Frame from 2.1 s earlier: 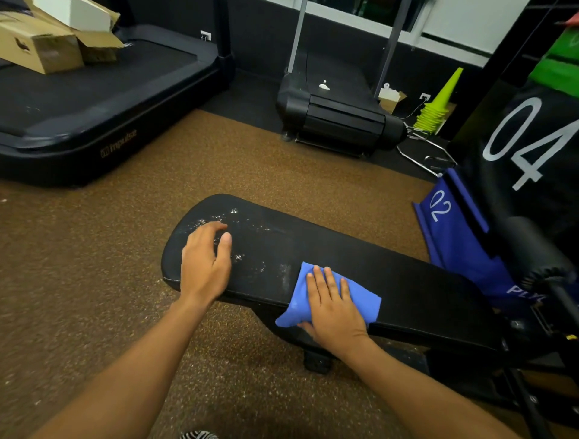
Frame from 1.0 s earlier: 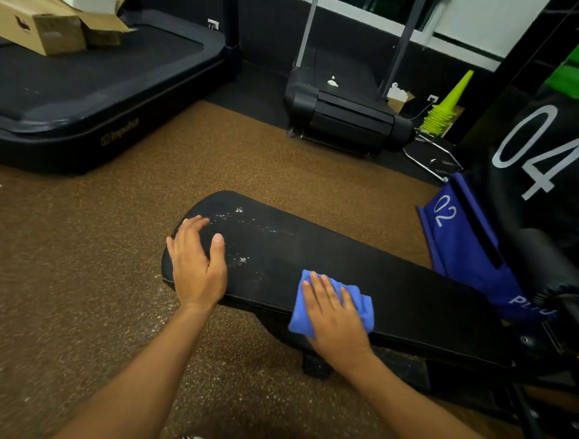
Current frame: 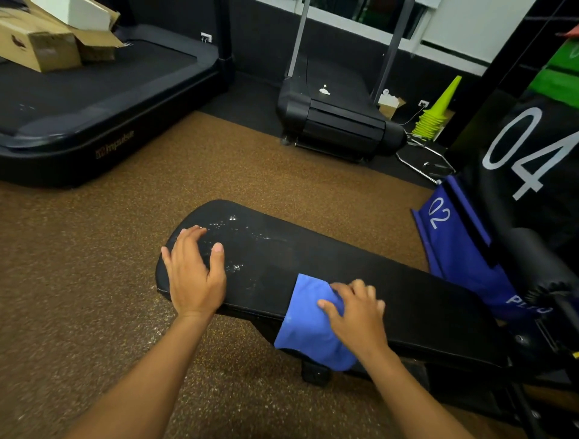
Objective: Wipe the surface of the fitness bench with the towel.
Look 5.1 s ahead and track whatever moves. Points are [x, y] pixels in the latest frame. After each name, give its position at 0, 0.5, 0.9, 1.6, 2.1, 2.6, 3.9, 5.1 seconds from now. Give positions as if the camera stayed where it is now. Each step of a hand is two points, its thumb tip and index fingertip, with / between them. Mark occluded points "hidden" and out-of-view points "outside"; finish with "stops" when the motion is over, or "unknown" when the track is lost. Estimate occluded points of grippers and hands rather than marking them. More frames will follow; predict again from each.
blue microfiber towel: [315, 323] [283, 274] [295, 274] [307, 191] [287, 248] [292, 241] [255, 223] [283, 188]
left hand: [215, 244]/[206, 231] [219, 246]/[207, 231] [278, 235]/[279, 219] [284, 197]/[289, 194] [239, 188]/[236, 193] [230, 186]/[226, 190] [202, 178]/[215, 192] [232, 178]/[239, 174]
right hand: [325, 298]/[332, 286] [280, 239]/[284, 239] [304, 249]/[306, 244] [319, 206]/[325, 197] [263, 248]/[285, 222] [270, 234]/[276, 217] [243, 208]/[249, 197] [297, 167]/[295, 169]

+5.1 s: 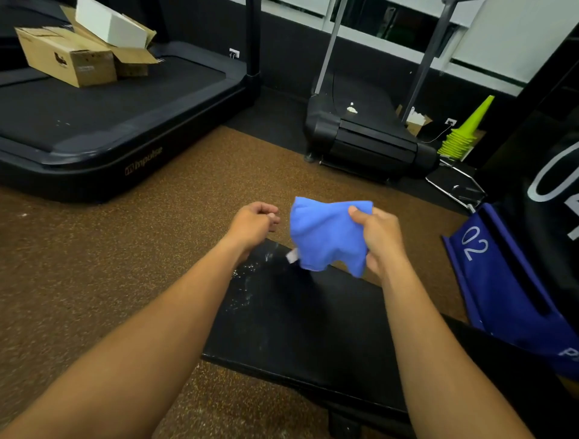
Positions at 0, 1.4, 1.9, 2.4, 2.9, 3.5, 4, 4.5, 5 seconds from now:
blue microfiber towel: [330, 234] [289, 273] [258, 264] [226, 301] [251, 254] [248, 348] [272, 350] [238, 333] [357, 371]
left hand: [272, 218]/[279, 213] [232, 224]/[246, 239] [205, 220]/[226, 237] [201, 228]/[222, 246] [176, 236]/[201, 252] [198, 252]/[221, 265] [198, 257]/[223, 271] [191, 251]/[213, 263] [196, 251]/[221, 266]
right hand: [347, 211]/[345, 214] [277, 294]/[265, 272] [229, 281]/[226, 261] [221, 335]/[201, 313] [232, 259]/[232, 245] [246, 388]/[225, 360] [273, 393]/[241, 383] [223, 368]/[198, 339] [344, 405]/[319, 371]

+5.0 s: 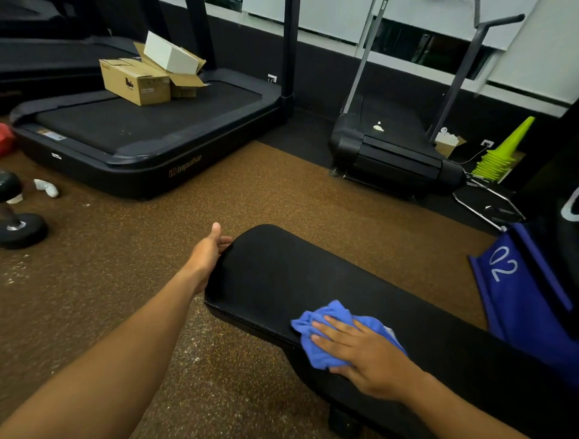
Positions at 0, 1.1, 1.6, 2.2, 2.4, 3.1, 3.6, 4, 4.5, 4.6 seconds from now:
blue microfiber towel: [344, 335] [258, 211] [278, 227] [337, 257] [298, 235] [240, 245] [230, 285] [284, 327] [335, 371] [334, 373]
left hand: [219, 224]/[237, 241] [230, 201]/[249, 213] [244, 204]/[259, 218] [242, 202]/[257, 217] [232, 202]/[248, 217] [208, 214]/[227, 232] [213, 250]/[225, 255] [267, 306]/[266, 283] [325, 334]/[325, 332] [330, 328]/[329, 325]
right hand: [330, 363]/[311, 331] [248, 213]/[254, 224] [265, 217]/[264, 229] [322, 240]/[312, 253] [284, 221]/[276, 235] [202, 263]/[211, 263] [190, 327]/[203, 324] [280, 384]/[287, 374] [344, 332]/[338, 322] [348, 333]/[343, 298]

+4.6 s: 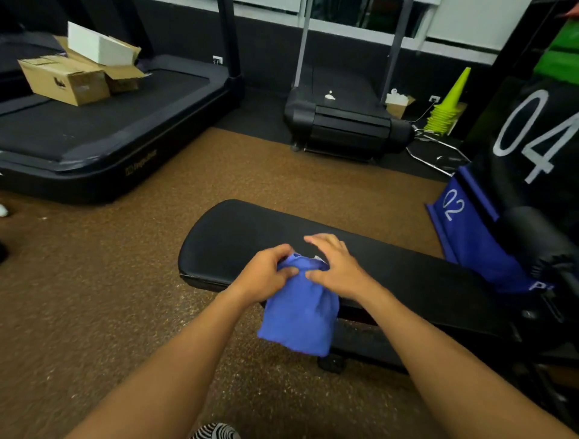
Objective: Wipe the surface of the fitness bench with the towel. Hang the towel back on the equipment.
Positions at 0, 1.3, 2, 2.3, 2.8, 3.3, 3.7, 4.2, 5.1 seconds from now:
blue microfiber towel: [301, 306] [300, 261] [317, 204] [341, 220] [333, 266] [324, 224] [321, 252] [328, 249] [238, 220]
left hand: [293, 271]/[291, 269] [276, 225]/[282, 223] [302, 148]/[312, 152] [308, 119]/[315, 123] [296, 184]/[302, 185] [300, 168]/[305, 165] [292, 216]/[296, 218] [259, 205]/[255, 203] [196, 192]/[202, 197]
right hand: [309, 272]/[302, 246] [333, 233]/[337, 228] [361, 156]/[373, 149] [393, 135]/[417, 123] [372, 190]/[374, 187] [356, 172]/[363, 167] [339, 228]/[344, 228] [304, 241]/[313, 227] [213, 216]/[223, 206]

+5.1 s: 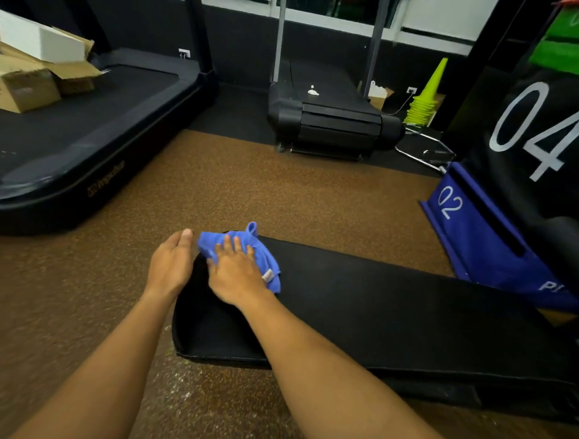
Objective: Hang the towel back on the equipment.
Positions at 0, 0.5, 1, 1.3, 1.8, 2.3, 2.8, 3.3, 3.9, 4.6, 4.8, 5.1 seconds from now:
blue microfiber towel: [242, 259] [234, 307] [317, 326] [399, 324] outside [391, 288] [509, 301] outside outside outside outside outside
left hand: [186, 232]/[194, 235] [207, 229]/[208, 233] [329, 252]/[334, 261] [394, 272]/[390, 274] [448, 277]/[428, 270] [396, 231]/[390, 220] [439, 254]/[430, 241] [426, 247]/[419, 235] outside outside outside outside
right hand: [211, 260]/[220, 243] [202, 332]/[196, 299] [310, 356]/[298, 321] [399, 350]/[386, 317] outside [361, 293]/[353, 277] [492, 299]/[486, 281] outside/[573, 322] outside outside outside outside

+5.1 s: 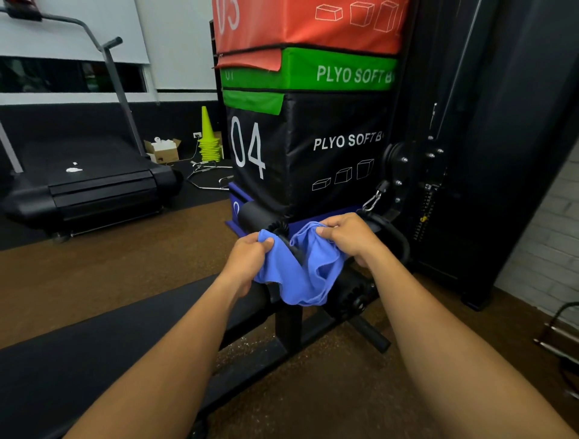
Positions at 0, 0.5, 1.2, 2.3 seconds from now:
blue microfiber towel: [301, 268] [305, 266] [314, 255] [315, 280]
left hand: [270, 240]/[277, 242] [242, 240]/[251, 246] [251, 250]/[245, 222] [307, 316]/[283, 289]
right hand: [319, 230]/[315, 232] [376, 241]/[357, 229] [373, 246]/[366, 233] [360, 284]/[350, 282]

